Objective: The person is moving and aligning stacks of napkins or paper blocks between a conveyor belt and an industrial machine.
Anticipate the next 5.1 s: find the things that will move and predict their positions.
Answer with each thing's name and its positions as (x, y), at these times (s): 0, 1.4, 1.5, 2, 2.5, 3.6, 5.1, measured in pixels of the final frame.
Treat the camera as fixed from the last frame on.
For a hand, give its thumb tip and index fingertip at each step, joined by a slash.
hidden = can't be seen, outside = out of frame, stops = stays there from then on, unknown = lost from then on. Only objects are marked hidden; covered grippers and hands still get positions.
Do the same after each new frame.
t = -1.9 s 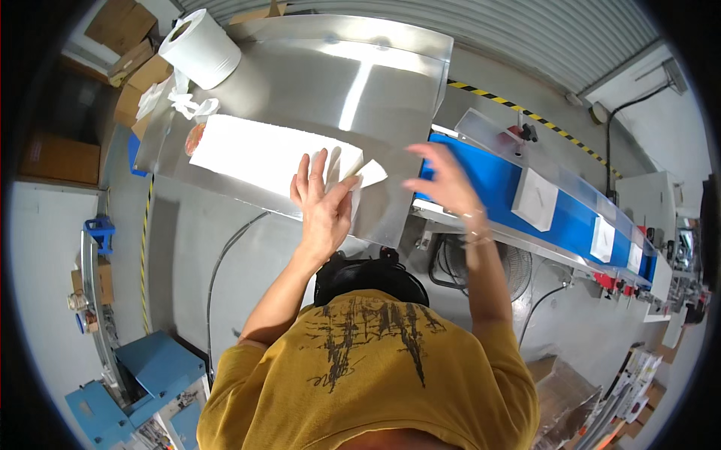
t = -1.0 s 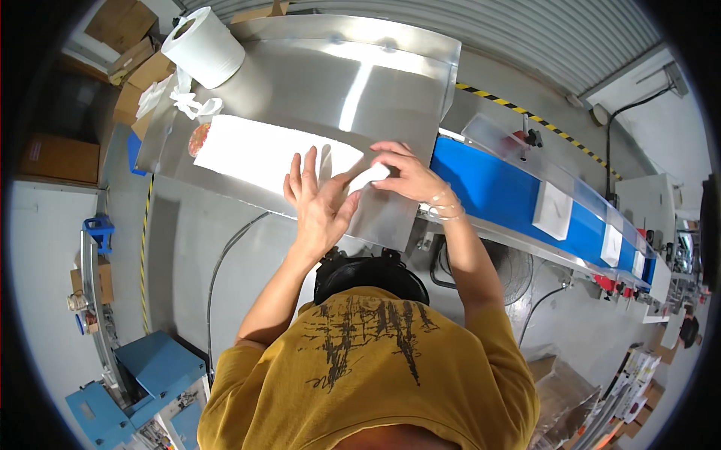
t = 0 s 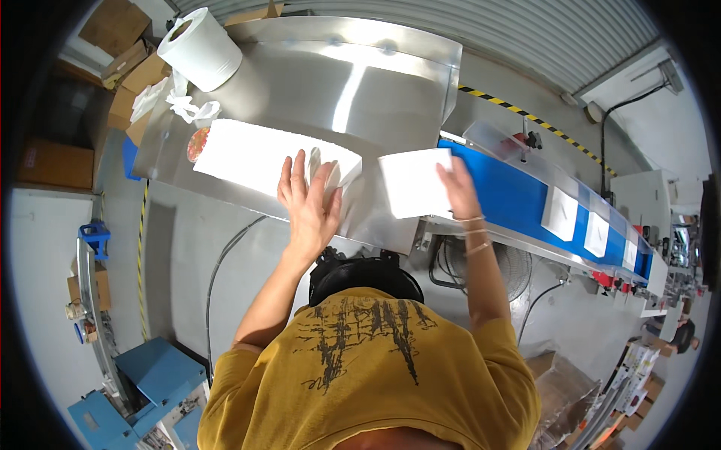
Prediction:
small white napkin bundle: (417, 182) (608, 232) (608, 232) (608, 232) (608, 232) hidden hidden
small white napkin bundle: hidden (348, 172) (380, 177) (490, 187) (490, 187) (490, 187) hidden
small white napkin bundle: hidden hidden hidden (328, 162) (466, 177) (574, 224) (574, 224)
small white napkin bundle: hidden hidden hidden hidden hidden (307, 163) (542, 190)
left hand: (333, 190)/(335, 170) (324, 190)/(331, 171) (319, 187)/(323, 166) (317, 190)/(325, 172) (305, 185)/(307, 161) (296, 190)/(305, 172) (284, 179)/(288, 159)
right hand: (436, 168)/(434, 167) (364, 176)/(361, 155) (399, 169)/(401, 159) (402, 174)/(409, 143) (475, 174)/(484, 171) (393, 172)/(400, 146) (479, 169)/(497, 167)

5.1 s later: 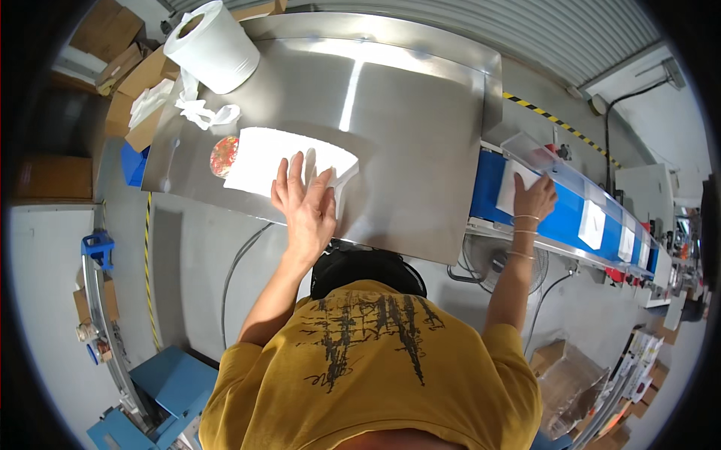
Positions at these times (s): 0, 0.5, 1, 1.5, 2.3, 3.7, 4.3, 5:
small white napkin bundle: (518, 189) (596, 228) (596, 228) (596, 228) (596, 228) hidden hidden hidden
small white napkin bundle: hidden (389, 176) (525, 193) (525, 193) (525, 193) hidden hidden hidden
small white napkin bundle: hidden hidden (330, 171) (466, 177) (632, 240) (632, 240) (632, 240) hidden
small white napkin bundle: hidden hidden hidden hidden (467, 173) (590, 211) (590, 211) hidden
small white napkin bundle: hidden hidden hidden hidden hidden (326, 166) (311, 161) (434, 164)
left hand: (326, 195)/(332, 174) (324, 191)/(319, 169) (318, 194)/(326, 175) (304, 189)/(306, 166) (299, 184)/(299, 161) (296, 184)/(292, 159) (295, 189)/(299, 165) (279, 180)/(277, 154)
right hand: (509, 176)/(526, 173) (405, 166)/(406, 162) (407, 174)/(412, 145) (495, 188)/(496, 175) (488, 173)/(488, 168) (376, 167)/(382, 144) (328, 175)/(327, 144) (455, 160)/(456, 160)

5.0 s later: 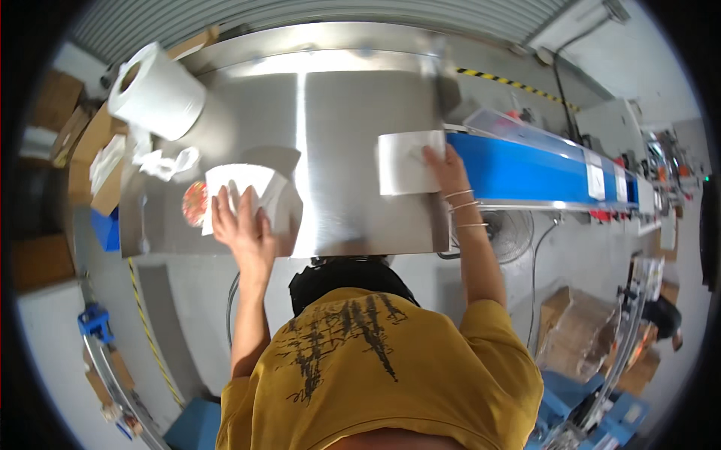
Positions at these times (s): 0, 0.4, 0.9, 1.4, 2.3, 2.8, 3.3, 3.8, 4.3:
white napkin stack: (244, 199) (244, 199) (244, 199) (244, 199) (247, 196) (400, 203) (396, 200) (391, 194) (385, 192)
small white napkin bundle: (410, 163) (499, 160) (564, 183) (564, 183) (564, 183) hidden hidden hidden hidden
small white napkin bundle: hidden hidden (250, 208) (475, 162) (651, 214) (651, 214) (651, 214) (651, 214) hidden
small white napkin bundle: hidden hidden hidden hidden (424, 178) (640, 205) stops
left hand: (258, 214)/(249, 188) (255, 213)/(250, 189) (266, 217)/(267, 197) (247, 213)/(243, 191) (248, 206)/(224, 179) (386, 220)/(389, 197) (384, 226)/(398, 204) stops
right hand: (425, 150)/(425, 149) (505, 153)/(521, 156) (302, 193)/(289, 168) (485, 154)/(496, 148) (426, 156)/(426, 152) (508, 162)/(525, 148) (414, 203)/(413, 174) (410, 204)/(403, 181) (408, 201)/(405, 172)

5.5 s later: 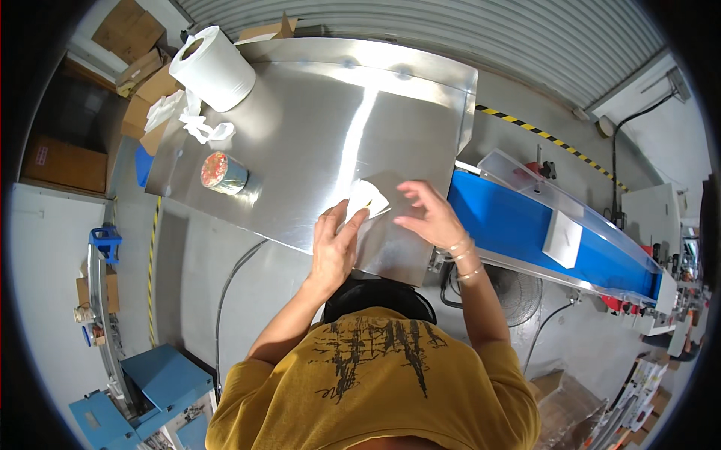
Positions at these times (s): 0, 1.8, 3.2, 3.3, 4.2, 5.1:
white napkin stack: (365, 201) (411, 217) (610, 313) (610, 313) hidden hidden
left hand: (351, 232)/(365, 211) (385, 224)/(400, 193) (412, 283)/(436, 272) (408, 310)/(434, 302) outside outside
right hand: (400, 221)/(404, 189) (511, 218)/(536, 192) (421, 312)/(437, 316) (385, 308)/(398, 306) outside outside

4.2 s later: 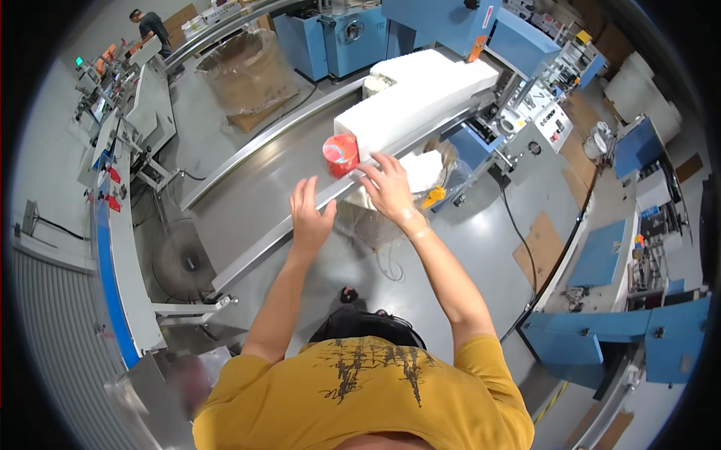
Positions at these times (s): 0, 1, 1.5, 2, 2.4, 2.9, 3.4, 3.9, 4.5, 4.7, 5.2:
long white napkin stack: (400, 115) (401, 104) (414, 100) (416, 99) (413, 97) (412, 97) (409, 100) (392, 104) (313, 144) (306, 145) (314, 140)
red can: (341, 155) (341, 155) (341, 155) (341, 155) (341, 155) (341, 155) (341, 155) (341, 155) (341, 155) (341, 155) (292, 128)
left hand: (333, 202)/(317, 177) (355, 140)/(339, 143) (347, 143)/(327, 148) (350, 144)/(326, 148) (352, 144)/(329, 146) (350, 144)/(329, 148) (346, 144)/(325, 148) (321, 158)/(303, 155) (252, 213)/(237, 212) (254, 215)/(238, 216) (268, 197)/(248, 205)
right hand: (363, 181)/(360, 166) (458, 113)/(463, 107) (463, 105)/(467, 92) (462, 106)/(463, 92) (458, 103)/(460, 96) (452, 106)/(456, 99) (442, 98)/(437, 105) (421, 110)/(421, 109) (349, 129)/(348, 135) (343, 119)/(349, 123) (287, 143)/(295, 124)

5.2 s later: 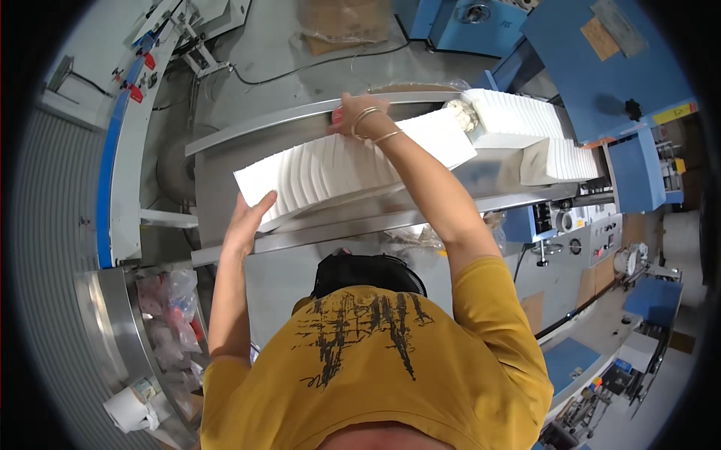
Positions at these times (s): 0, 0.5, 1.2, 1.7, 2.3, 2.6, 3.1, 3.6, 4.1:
long white napkin stack: (349, 169) (355, 166) (354, 165) (314, 175) (299, 184) (198, 198) (120, 324) (127, 345) (125, 330)
red can: (340, 116) (517, 131) (519, 164) (519, 164) (519, 164) (519, 164) hidden hidden hidden
left hand: (274, 195)/(256, 181) (263, 197)/(247, 181) (257, 191)/(251, 189) (219, 179)/(224, 180) (244, 213)/(240, 188) (182, 254)/(164, 232) (134, 361)/(137, 356) (136, 367)/(156, 363) (122, 299)/(128, 290)
right hand: (327, 128)/(349, 105) (502, 130)/(535, 116) (447, 122)/(442, 136) (429, 137)/(416, 149) (367, 184)/(377, 162) (266, 181)/(275, 141) (109, 287)/(107, 282) (102, 331)/(101, 317) (137, 375)/(141, 382)

